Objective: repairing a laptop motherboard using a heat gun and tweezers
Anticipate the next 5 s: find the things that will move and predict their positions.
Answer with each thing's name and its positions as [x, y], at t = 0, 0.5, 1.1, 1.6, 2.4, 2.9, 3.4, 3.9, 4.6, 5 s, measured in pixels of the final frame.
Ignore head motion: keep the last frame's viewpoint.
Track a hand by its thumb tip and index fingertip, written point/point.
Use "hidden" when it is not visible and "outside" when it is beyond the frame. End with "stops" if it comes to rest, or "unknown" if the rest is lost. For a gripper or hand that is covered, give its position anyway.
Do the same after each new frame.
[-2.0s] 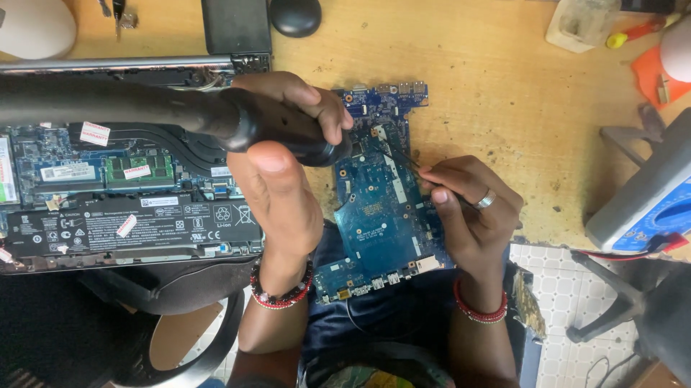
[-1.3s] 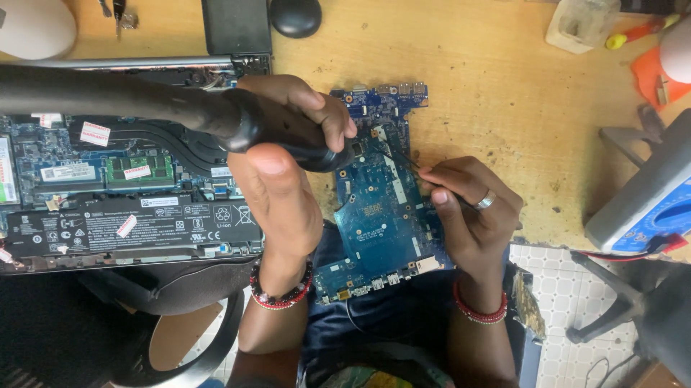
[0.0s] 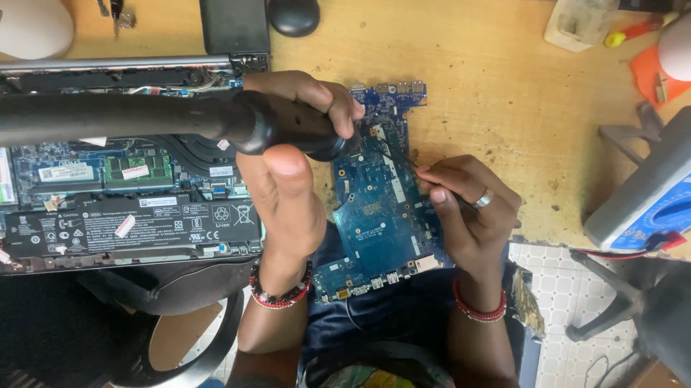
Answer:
black tweezers: [421, 175] [421, 175] [420, 175] [421, 175] [421, 175] [417, 181] [415, 181] [414, 179] [419, 176] [475, 194]
right hand: [427, 186]/[420, 172] [424, 186]/[420, 174] [424, 186]/[420, 174] [425, 186]/[420, 174] [422, 187]/[419, 175] [419, 191]/[413, 183] [416, 190]/[412, 182] [415, 189]/[410, 181] [415, 183]/[413, 175] [485, 209]/[481, 186]

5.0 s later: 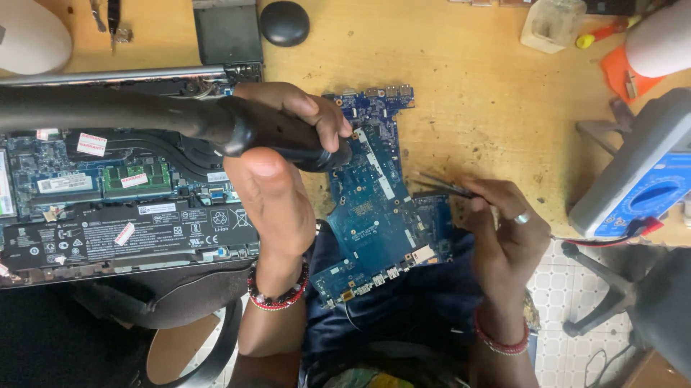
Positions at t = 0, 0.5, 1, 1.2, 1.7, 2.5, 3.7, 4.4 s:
black heat gun with hose: [276, 134] [294, 131] [291, 133] [289, 135] [289, 134] [298, 135] [293, 146] [310, 135]
black tweezers: [464, 192] [465, 300] [451, 288] [455, 288] [472, 287] [461, 287] [513, 171] [436, 197]
left hand: [263, 155]/[305, 111] [277, 150]/[314, 105] [273, 157]/[312, 108] [273, 157]/[312, 109] [269, 155]/[312, 109] [293, 163]/[323, 109] [274, 175]/[327, 123] [294, 162]/[339, 118]
right hand: [474, 206]/[469, 184] [434, 290]/[453, 270] [415, 264]/[436, 241] [421, 262]/[435, 244] [440, 274]/[443, 269] [428, 285]/[427, 286] [469, 211]/[504, 170] [415, 206]/[412, 196]

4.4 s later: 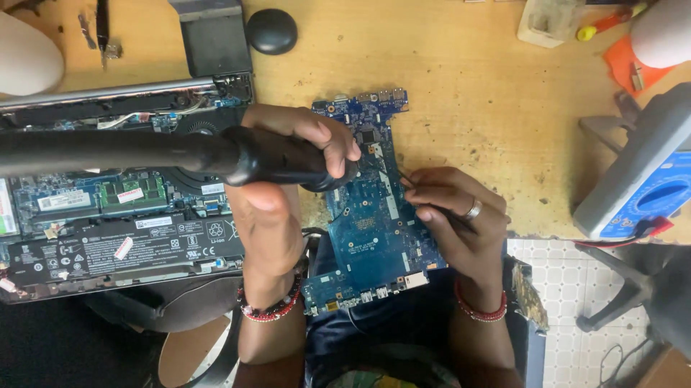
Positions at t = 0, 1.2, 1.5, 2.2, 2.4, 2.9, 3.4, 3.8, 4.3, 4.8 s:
black heat gun with hose: [285, 160] [269, 159] [271, 160] [272, 161] [274, 160] [272, 161] [272, 161] [277, 161] stops
black tweezers: [432, 200] [430, 203] [420, 197] [418, 199] [418, 198] [417, 198] [416, 199] [414, 200] stops
left hand: [263, 196]/[319, 135] [244, 195]/[302, 134] [246, 200]/[304, 134] [256, 199]/[306, 134] [254, 199]/[308, 133] [252, 199]/[306, 135] [252, 199]/[306, 135] [258, 199]/[310, 135] [267, 190]/[316, 133] [264, 190]/[314, 133]

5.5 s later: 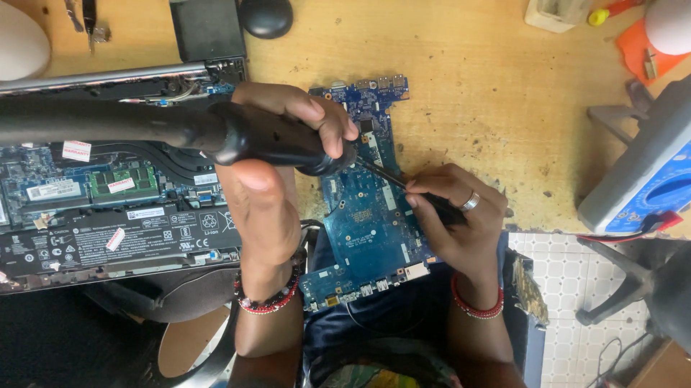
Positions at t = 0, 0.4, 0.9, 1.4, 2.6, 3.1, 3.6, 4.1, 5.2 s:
black tweezers: [411, 190] [412, 189] [411, 187] [411, 188] [408, 186] [405, 184] [406, 186] [412, 185] [470, 179]
right hand: [403, 195]/[409, 191] [404, 195]/[410, 191] [405, 195]/[412, 191] [405, 195]/[411, 191] [403, 195]/[407, 190] [404, 198]/[398, 193] [404, 201]/[398, 194] [407, 196]/[404, 194] [468, 170]/[471, 165]

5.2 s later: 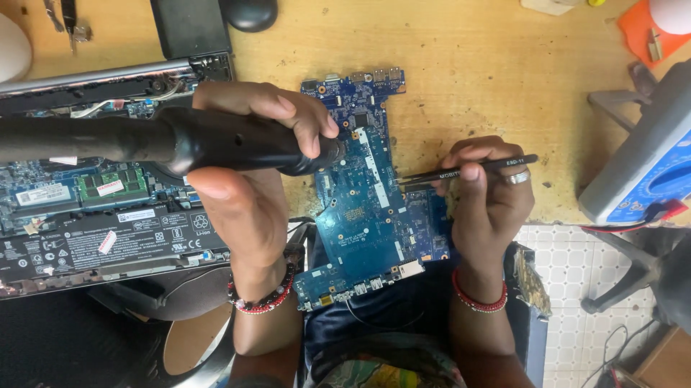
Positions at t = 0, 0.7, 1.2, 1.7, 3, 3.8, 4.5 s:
black heat gun with hose: [246, 141] [244, 142] [245, 143] [246, 146] [230, 157] [244, 155] [262, 165]
black tweezers: [466, 170] [458, 198] [449, 228] [469, 219] [311, 265] [313, 258] [516, 185]
teal laptop motherboard: [356, 218] [356, 218] [359, 217] [362, 214] [362, 214] [373, 215] [367, 215]
left hand: [204, 187]/[278, 113] [204, 184]/[278, 114] [205, 184]/[280, 114] [208, 187]/[278, 117] [186, 203]/[272, 118] [208, 206]/[282, 120] [246, 220]/[312, 130]
right hand: [465, 160]/[467, 156] [447, 193]/[451, 187] [436, 233]/[435, 225] [462, 222]/[464, 209] [323, 326]/[303, 303] [312, 317]/[301, 297] [523, 199]/[519, 182]

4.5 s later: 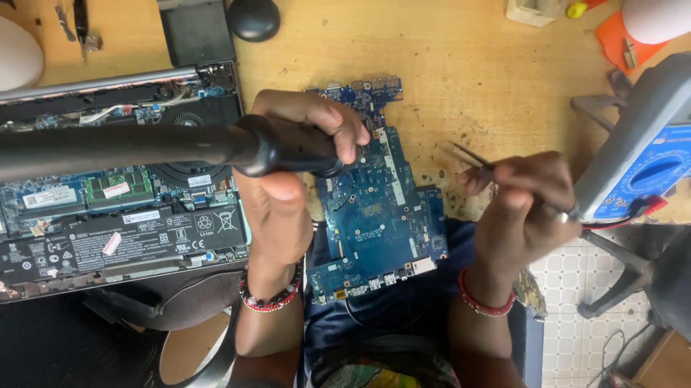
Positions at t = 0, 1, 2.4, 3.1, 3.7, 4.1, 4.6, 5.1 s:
black heat gun with hose: [292, 148] [300, 130] [292, 137] stops
black tweezers: [507, 179] [427, 180] [436, 182] [425, 181] [419, 184] stops
left hand: [285, 187]/[330, 123] [275, 161]/[323, 108] [270, 173]/[318, 114] [274, 170]/[318, 112] stops
right hand: [514, 191]/[510, 177] [411, 188]/[414, 180] [418, 187]/[422, 177] [414, 192]/[415, 182] stops

